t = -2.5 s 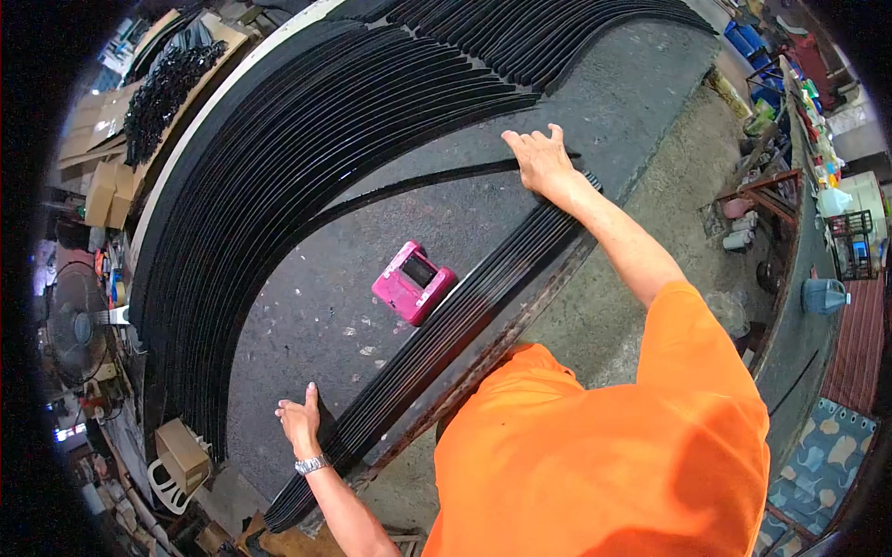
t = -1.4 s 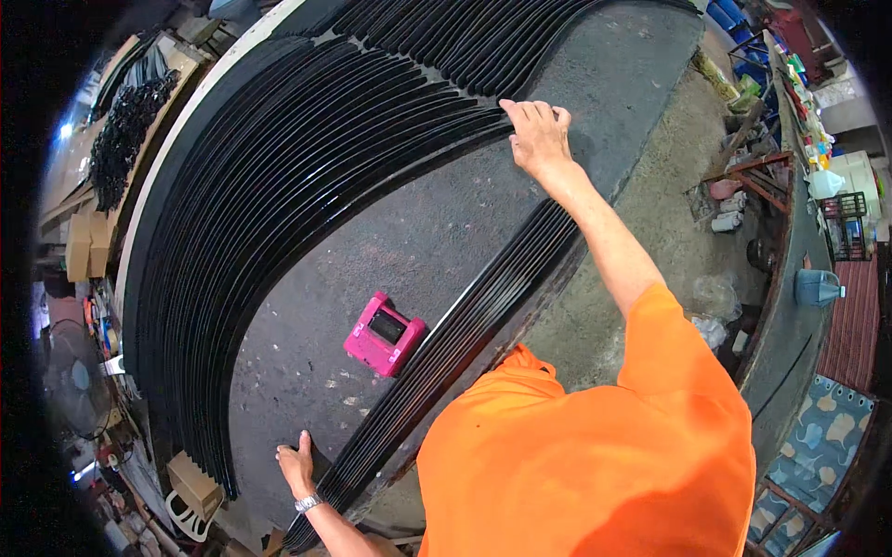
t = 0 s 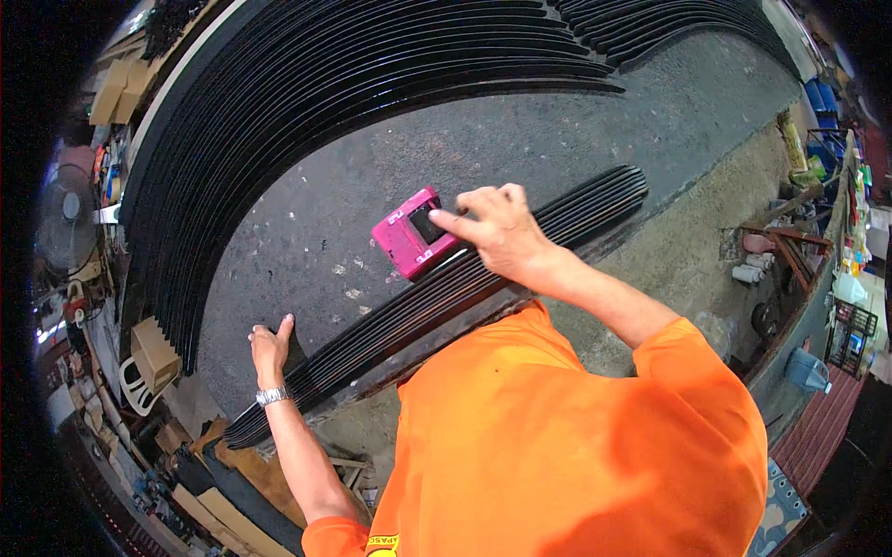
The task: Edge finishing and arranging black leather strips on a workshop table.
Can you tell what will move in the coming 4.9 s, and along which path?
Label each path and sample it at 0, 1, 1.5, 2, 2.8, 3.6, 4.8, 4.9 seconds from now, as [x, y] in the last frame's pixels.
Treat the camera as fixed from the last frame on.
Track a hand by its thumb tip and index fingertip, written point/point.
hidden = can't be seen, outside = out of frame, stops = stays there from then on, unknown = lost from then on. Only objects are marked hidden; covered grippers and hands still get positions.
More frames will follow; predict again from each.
long black leather strip: [307, 149] [393, 110] [402, 112] [395, 117] [362, 133] [351, 141] [307, 153] [307, 153]
left hand: [290, 318]/[265, 332] [308, 306]/[281, 319] [307, 307]/[282, 322] [307, 307]/[282, 321] [312, 307]/[280, 320] stops
right hand: [475, 228]/[441, 216] [579, 137]/[603, 94] [588, 129]/[613, 93] [587, 129]/[608, 91] [535, 133]/[540, 88] [516, 134]/[515, 88] [613, 94]/[619, 61] [632, 101]/[640, 73]

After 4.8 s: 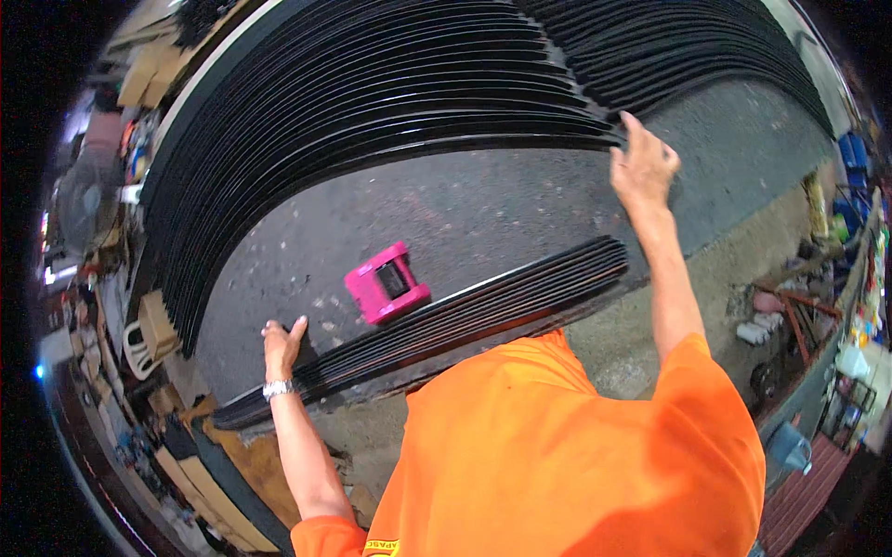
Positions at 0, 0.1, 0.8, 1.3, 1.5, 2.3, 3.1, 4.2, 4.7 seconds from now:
left hand: [304, 319]/[275, 325] [305, 319]/[274, 325] [306, 313]/[267, 319] [308, 312]/[271, 317] [308, 313]/[273, 319] [323, 304]/[279, 309] [316, 346]/[295, 318] [310, 347]/[298, 321] [300, 342]/[288, 319]
right hand: [617, 149]/[626, 114] [637, 159]/[650, 128] [673, 194]/[684, 183] [453, 209]/[457, 171] [449, 184]/[455, 150] [546, 191]/[545, 165] [327, 318]/[307, 305] [337, 302]/[323, 280] [320, 358]/[316, 353]

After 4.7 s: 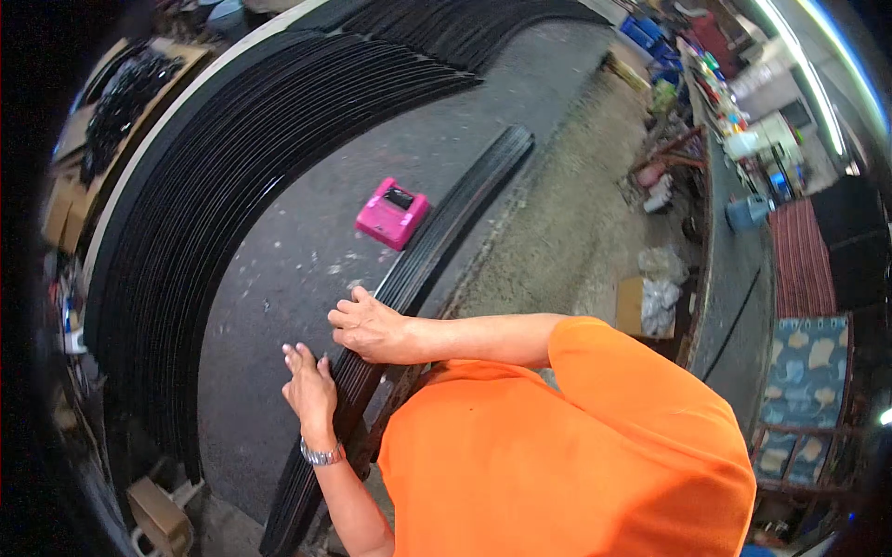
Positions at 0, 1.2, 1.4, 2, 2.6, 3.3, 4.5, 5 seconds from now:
left hand: [322, 360]/[299, 344] [360, 312]/[341, 333] [365, 312]/[342, 335] [364, 311]/[347, 336] [351, 324]/[341, 347] [350, 329]/[340, 352] [357, 329]/[346, 353] [367, 315]/[356, 332]
right hand: [356, 341]/[350, 337] [544, 147]/[536, 135] [514, 136]/[497, 126] [541, 125]/[523, 115] [552, 116]/[538, 107] [557, 106]/[552, 100] [554, 147]/[550, 134] [537, 140]/[530, 132]

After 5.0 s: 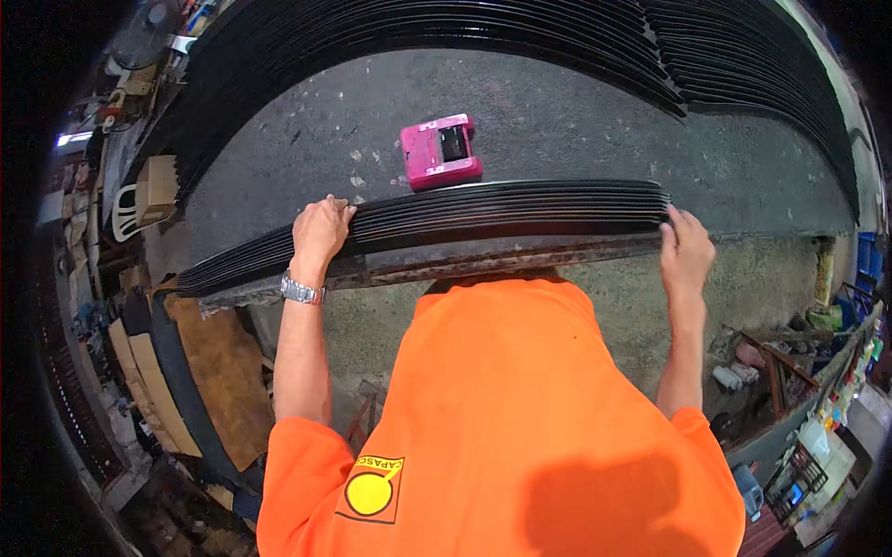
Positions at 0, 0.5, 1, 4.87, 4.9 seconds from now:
long black leather strip: hidden hidden [310, 229] [315, 205] [322, 202]
left hand: [356, 208]/[341, 212] [356, 206]/[352, 201] [343, 227]/[330, 218] [211, 237]/[209, 230] [219, 231]/[218, 219]
right hand: [668, 222]/[671, 207] [582, 187]/[579, 174] [652, 193]/[655, 185] [542, 205]/[546, 193] [522, 203]/[524, 190]

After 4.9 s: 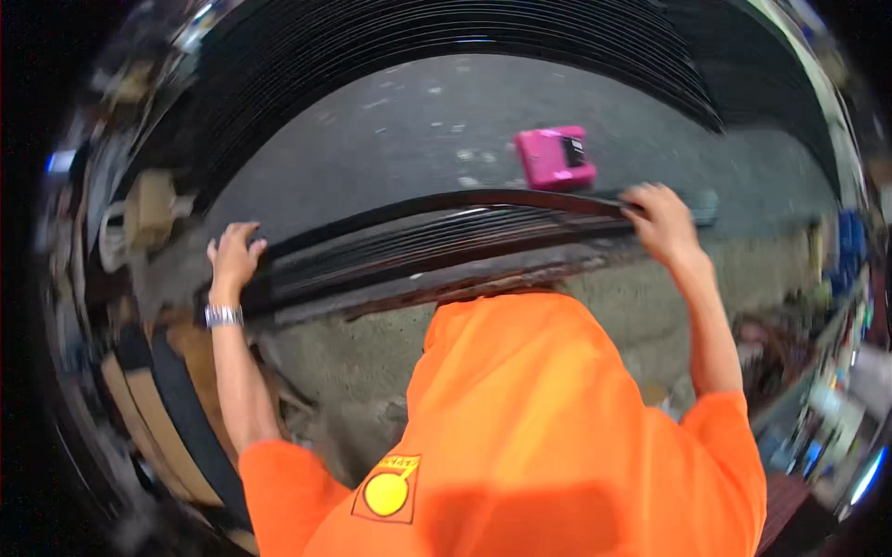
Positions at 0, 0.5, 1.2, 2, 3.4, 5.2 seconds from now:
long black leather strip: [432, 203] [439, 181] [435, 174] [484, 173] [672, 185] [280, 199]
left hand: [267, 241]/[262, 227] [406, 198]/[431, 168] [409, 185]/[422, 165] [510, 160]/[528, 146] [544, 150]/[535, 139] unknown
right hand: [631, 209]/[631, 198] [501, 180]/[498, 169] [499, 173]/[497, 163] [573, 155]/[569, 147] [817, 284]/[820, 282] [483, 163]/[484, 155]

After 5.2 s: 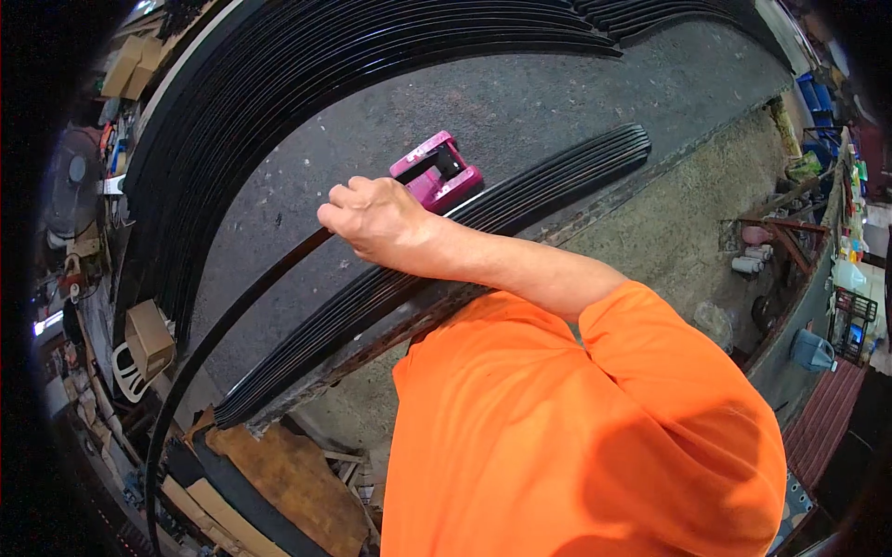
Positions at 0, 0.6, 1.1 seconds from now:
long black leather strip: [230, 315] [266, 294] [364, 210]
left hand: outside [193, 538]/[197, 543] [223, 418]/[218, 419]
right hand: [353, 225]/[346, 221] [452, 158]/[446, 153] [620, 101]/[620, 98]

